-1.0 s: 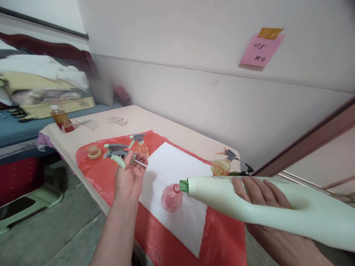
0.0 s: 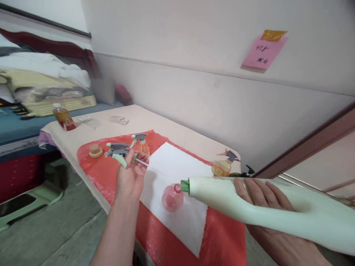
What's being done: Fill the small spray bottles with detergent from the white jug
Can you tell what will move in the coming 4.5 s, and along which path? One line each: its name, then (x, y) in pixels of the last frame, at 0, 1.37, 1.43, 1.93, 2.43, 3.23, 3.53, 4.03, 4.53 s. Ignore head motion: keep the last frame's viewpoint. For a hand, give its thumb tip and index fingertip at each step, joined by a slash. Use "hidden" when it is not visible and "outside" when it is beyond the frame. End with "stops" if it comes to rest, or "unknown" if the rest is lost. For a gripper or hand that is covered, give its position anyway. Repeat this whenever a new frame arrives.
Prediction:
white detergent jug: hidden (226, 189) (221, 180) (198, 162) stops
pink spray bottle: (172, 198) (172, 198) (172, 198) (172, 198) (174, 196) (195, 194) (205, 202) (197, 195) (192, 195)
grey and mint spray head: (121, 155) (119, 154) (120, 154) (121, 152) (141, 156) (177, 166) (179, 166) (168, 161) (165, 162)
left hand: (133, 150)/(137, 153) (133, 150)/(137, 154) (134, 150)/(137, 153) (135, 149)/(136, 152) (153, 152)/(154, 157) (189, 169)/(189, 171) (192, 170)/(192, 173) (181, 163)/(182, 169) (179, 163)/(179, 169)

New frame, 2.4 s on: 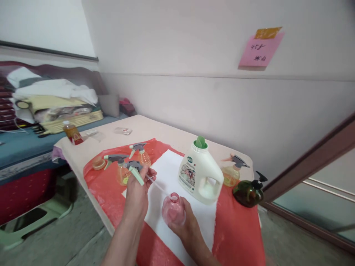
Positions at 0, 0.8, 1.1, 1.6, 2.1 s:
pink spray bottle: (174, 211) (193, 208) (202, 220) (194, 211) (190, 210)
grey and mint spray head: (135, 168) (172, 177) (174, 177) (162, 172) (159, 173)
left hand: (147, 164)/(148, 168) (184, 180)/(186, 182) (188, 182)/(189, 184) (176, 174)/(179, 180) (174, 174)/(176, 180)
right hand: (170, 219)/(177, 198) (184, 217)/(194, 194) (199, 221)/(195, 201) (207, 206)/(185, 205) (206, 204)/(179, 205)

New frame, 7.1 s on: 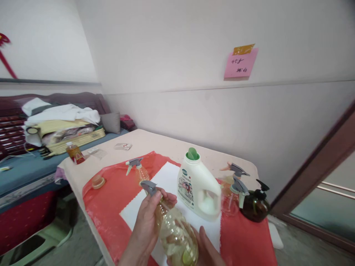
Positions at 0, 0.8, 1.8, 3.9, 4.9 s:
white detergent jug: (198, 186) (198, 186) (193, 185) (255, 258) (253, 257)
yellow ribbed spray bottle: (177, 235) (173, 232) (167, 234) stops
grey and mint spray head: (149, 188) (106, 188) (100, 191) stops
left hand: (159, 190)/(164, 196) (111, 181)/(118, 184) (110, 184)/(116, 187) (113, 183)/(118, 188) (113, 184)/(118, 189)
right hand: (199, 225)/(173, 223) (174, 252)/(180, 221) (187, 186)/(197, 181) (254, 243)/(228, 218) (253, 237)/(231, 213)

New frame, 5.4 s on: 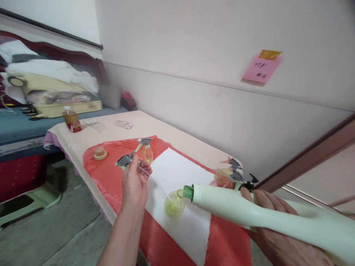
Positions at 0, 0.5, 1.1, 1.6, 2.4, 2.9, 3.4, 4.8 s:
right hand: (262, 208)/(242, 191) (258, 204)/(242, 189) (264, 206)/(243, 189) (265, 207)/(243, 189) (255, 202)/(239, 181) (266, 210)/(241, 188) (270, 212)/(244, 190) (267, 207)/(245, 186)

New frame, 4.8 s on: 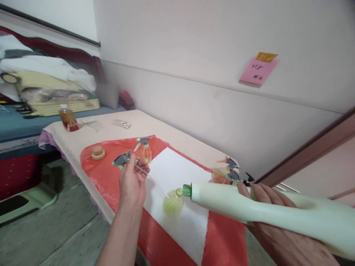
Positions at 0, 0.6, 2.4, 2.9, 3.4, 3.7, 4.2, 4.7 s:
white detergent jug: (272, 212) (272, 212) (274, 211) (259, 210) (248, 209) (217, 173) (200, 170) (200, 170)
grey and mint spray head: (121, 160) (121, 160) (119, 160) (120, 160) (122, 160) (125, 159) (139, 158) (169, 161)
left hand: (134, 153)/(137, 160) (134, 154)/(137, 159) (133, 153)/(136, 160) (132, 154)/(136, 159) (133, 154)/(136, 159) (136, 153)/(139, 159) (151, 154)/(153, 158) (183, 165)/(179, 167)
right hand: (262, 205)/(241, 185) (264, 207)/(241, 186) (268, 211)/(242, 186) unknown

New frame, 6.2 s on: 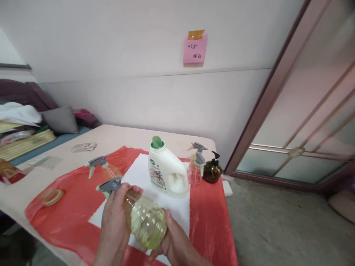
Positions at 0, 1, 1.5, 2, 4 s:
yellow ribbed spray bottle: (146, 219) (145, 215) (209, 200) (213, 189) (210, 190)
grey and mint spray head: (110, 186) (121, 191) (234, 186) (218, 172) (217, 172)
left hand: (128, 182)/(128, 186) (141, 189)/(141, 187) (171, 212)/(160, 184) (159, 203)/(153, 184) (95, 182)/(100, 180)
right hand: (166, 211)/(149, 211) (149, 252)/(159, 198) (198, 207)/(210, 186) (211, 182)/(211, 179) (161, 230)/(161, 198)

